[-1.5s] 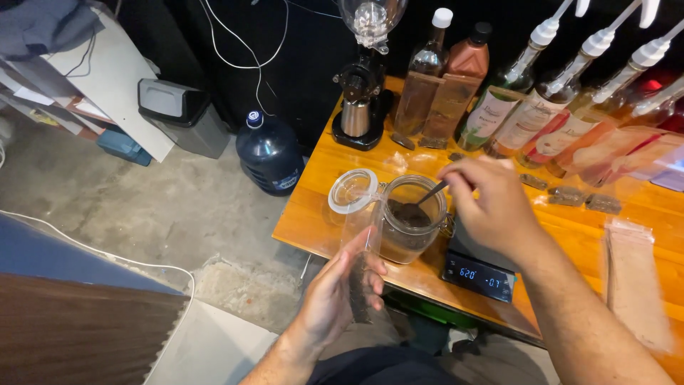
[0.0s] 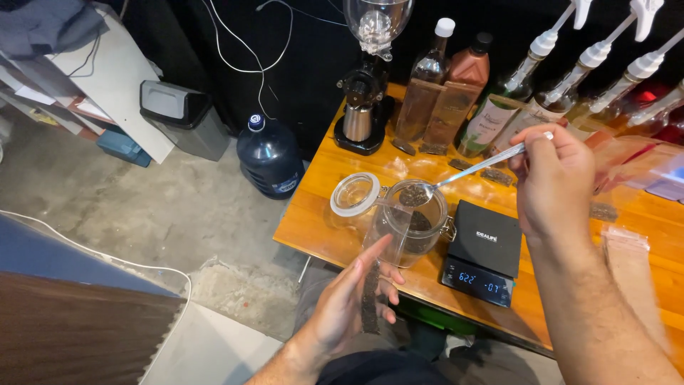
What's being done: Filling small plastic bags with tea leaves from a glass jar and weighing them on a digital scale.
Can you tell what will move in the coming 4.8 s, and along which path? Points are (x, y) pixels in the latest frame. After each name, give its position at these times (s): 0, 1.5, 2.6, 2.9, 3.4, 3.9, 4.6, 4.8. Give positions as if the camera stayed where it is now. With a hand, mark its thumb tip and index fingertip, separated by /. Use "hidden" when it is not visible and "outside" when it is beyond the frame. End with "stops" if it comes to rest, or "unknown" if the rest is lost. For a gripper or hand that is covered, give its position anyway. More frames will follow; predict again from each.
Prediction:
long metal spoon: (478, 168) (464, 191) (484, 172) (419, 200) stops
small clear plastic bag with tea leaves: (381, 267) (367, 264) (379, 264) (386, 264) (501, 267) (529, 293) (622, 281) (657, 285)
left hand: (362, 262)/(389, 238) (352, 253)/(378, 232) (360, 261)/(382, 235) (367, 265)/(390, 230) (482, 320)/(496, 294) (505, 341)/(516, 333) (434, 307)/(443, 301) (434, 307)/(442, 302)
right hand: (530, 143)/(514, 143) (509, 171)/(494, 172) (537, 146)/(519, 152) (472, 203)/(469, 188) (524, 274)/(523, 278) (544, 309)/(541, 309) (610, 284)/(612, 286) (635, 287)/(641, 288)

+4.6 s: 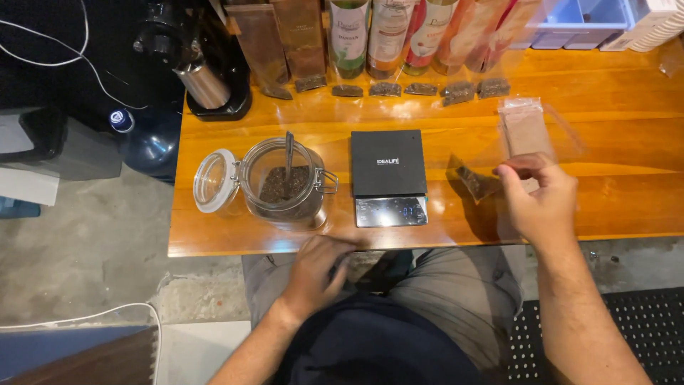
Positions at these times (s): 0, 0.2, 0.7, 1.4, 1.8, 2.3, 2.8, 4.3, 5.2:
long metal spoon: (289, 160) (289, 160) (289, 160) (289, 160) (289, 160) (289, 160) (289, 160) (280, 158) (297, 172)
small clear plastic bag with tea leaves: (513, 160) (540, 154) (495, 152) (423, 153) (423, 153) (423, 153) (423, 153) (288, 232) (286, 229)
left hand: (349, 260)/(355, 250) (351, 258)/(357, 249) (349, 254)/(355, 248) (350, 253)/(355, 246) (352, 254)/(357, 243) (350, 250)/(356, 242) (350, 251)/(355, 243) (278, 268)/(285, 270) (281, 266)/(288, 269)
right hand: (503, 168)/(505, 169) (522, 164)/(527, 163) (483, 158)/(487, 162) (517, 161)/(536, 160) (494, 179)/(501, 177) (493, 179)/(498, 178) (482, 181)/(491, 174) (268, 147)/(270, 134) (283, 154)/(282, 167)

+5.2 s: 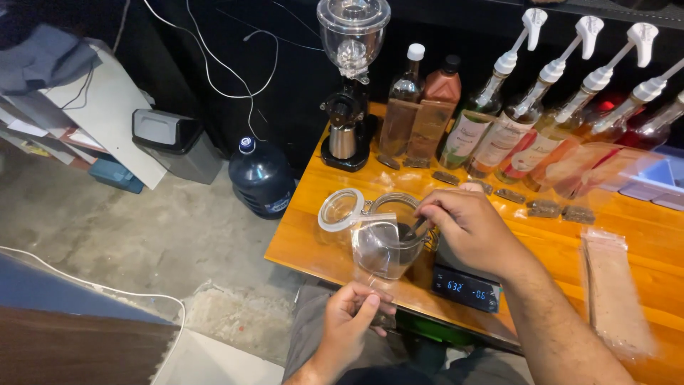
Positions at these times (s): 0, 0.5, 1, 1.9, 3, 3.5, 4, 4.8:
long metal spoon: (418, 225) (540, 223) (520, 239) (458, 259) (445, 287) (467, 239) (435, 201) (407, 221)
small clear plastic bag with tea leaves: (375, 269) (382, 282) (392, 279) (417, 298) (429, 302) (413, 293) (325, 257) (518, 238)
left hand: (376, 296)/(379, 302) (387, 299)/(396, 303) (396, 301)/(402, 306) (391, 299)/(410, 297) (405, 310)/(424, 315) (389, 307)/(409, 303) (348, 291)/(342, 272) (420, 332)/(426, 323)
right hand: (426, 206)/(417, 215) (639, 215)/(600, 217) (606, 239)/(571, 234) (486, 225)/(469, 237) (469, 242)/(471, 266) (506, 199)/(495, 217) (473, 177)/(471, 191) (519, 243)/(525, 251)

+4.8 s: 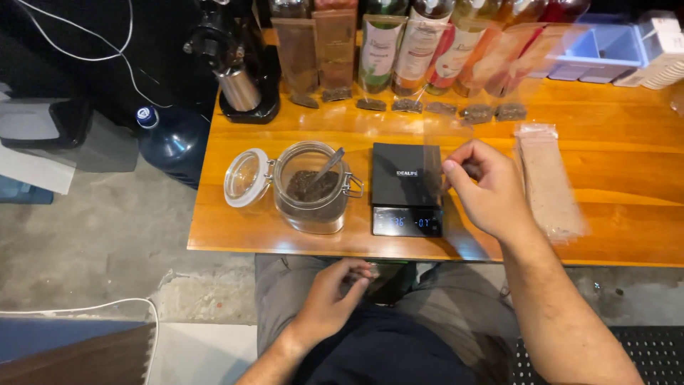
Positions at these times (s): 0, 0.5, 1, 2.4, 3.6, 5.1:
small clear plastic bag with tea leaves: (449, 155) (423, 163) (423, 163) (483, 149) (496, 223) (488, 212)
left hand: (365, 279)/(371, 268) (345, 285)/(357, 269) (352, 278)/(355, 275) (351, 282)/(354, 278) (475, 271)/(457, 204) (453, 262)/(444, 226)
right hand: (447, 162)/(453, 170) (507, 171)/(512, 173) (503, 182)/(507, 184) (496, 136)/(511, 133) (498, 227)/(499, 223) (493, 231)/(497, 230)

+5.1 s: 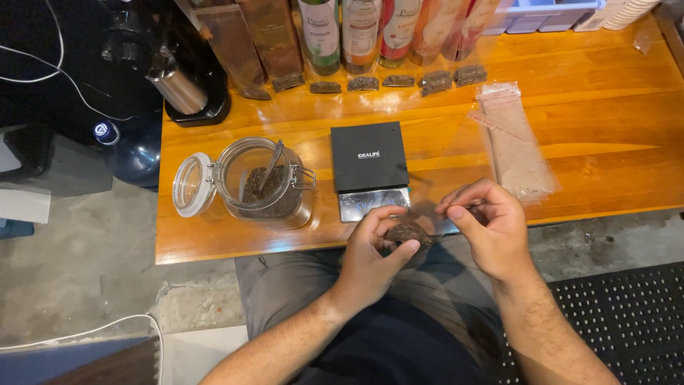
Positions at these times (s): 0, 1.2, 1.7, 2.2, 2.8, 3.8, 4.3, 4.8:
small clear plastic bag with tea leaves: (451, 187) (444, 198) (446, 201) (447, 198) (451, 202) (474, 144) (470, 149) (444, 54)
left hand: (416, 245)/(404, 208) (417, 242)/(416, 223) (423, 248)/(421, 230) (428, 256)/(421, 235) (427, 256)/(424, 242) (356, 248)/(357, 238) stops
right hand: (450, 208)/(455, 206) (442, 218)/(447, 216) (442, 219)/(446, 217) (442, 222)/(446, 223) (441, 223)/(445, 225) (469, 159)/(473, 152) (466, 170)/(472, 163) (447, 87)/(445, 81)

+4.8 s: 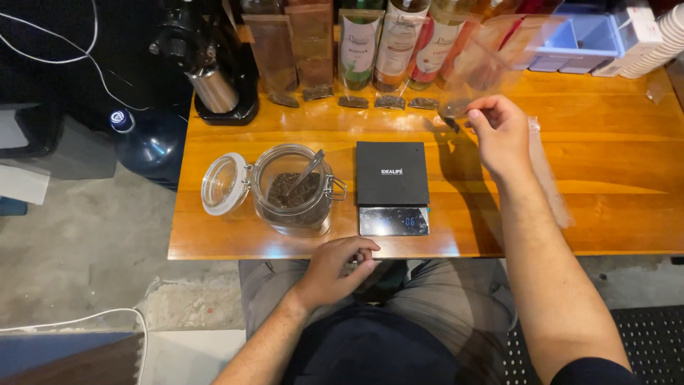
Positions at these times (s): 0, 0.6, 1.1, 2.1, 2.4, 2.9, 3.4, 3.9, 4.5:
small clear plastic bag with tea leaves: (476, 80) (453, 79) (450, 76) (449, 68) stops
right hand: (474, 112)/(473, 106) (454, 95)/(455, 90) (457, 85)/(455, 85) (455, 88)/(462, 88) (443, 104)/(435, 88) (446, 151)/(445, 149) (584, 219)/(599, 189) (540, 202)/(564, 193) (548, 203)/(566, 195)

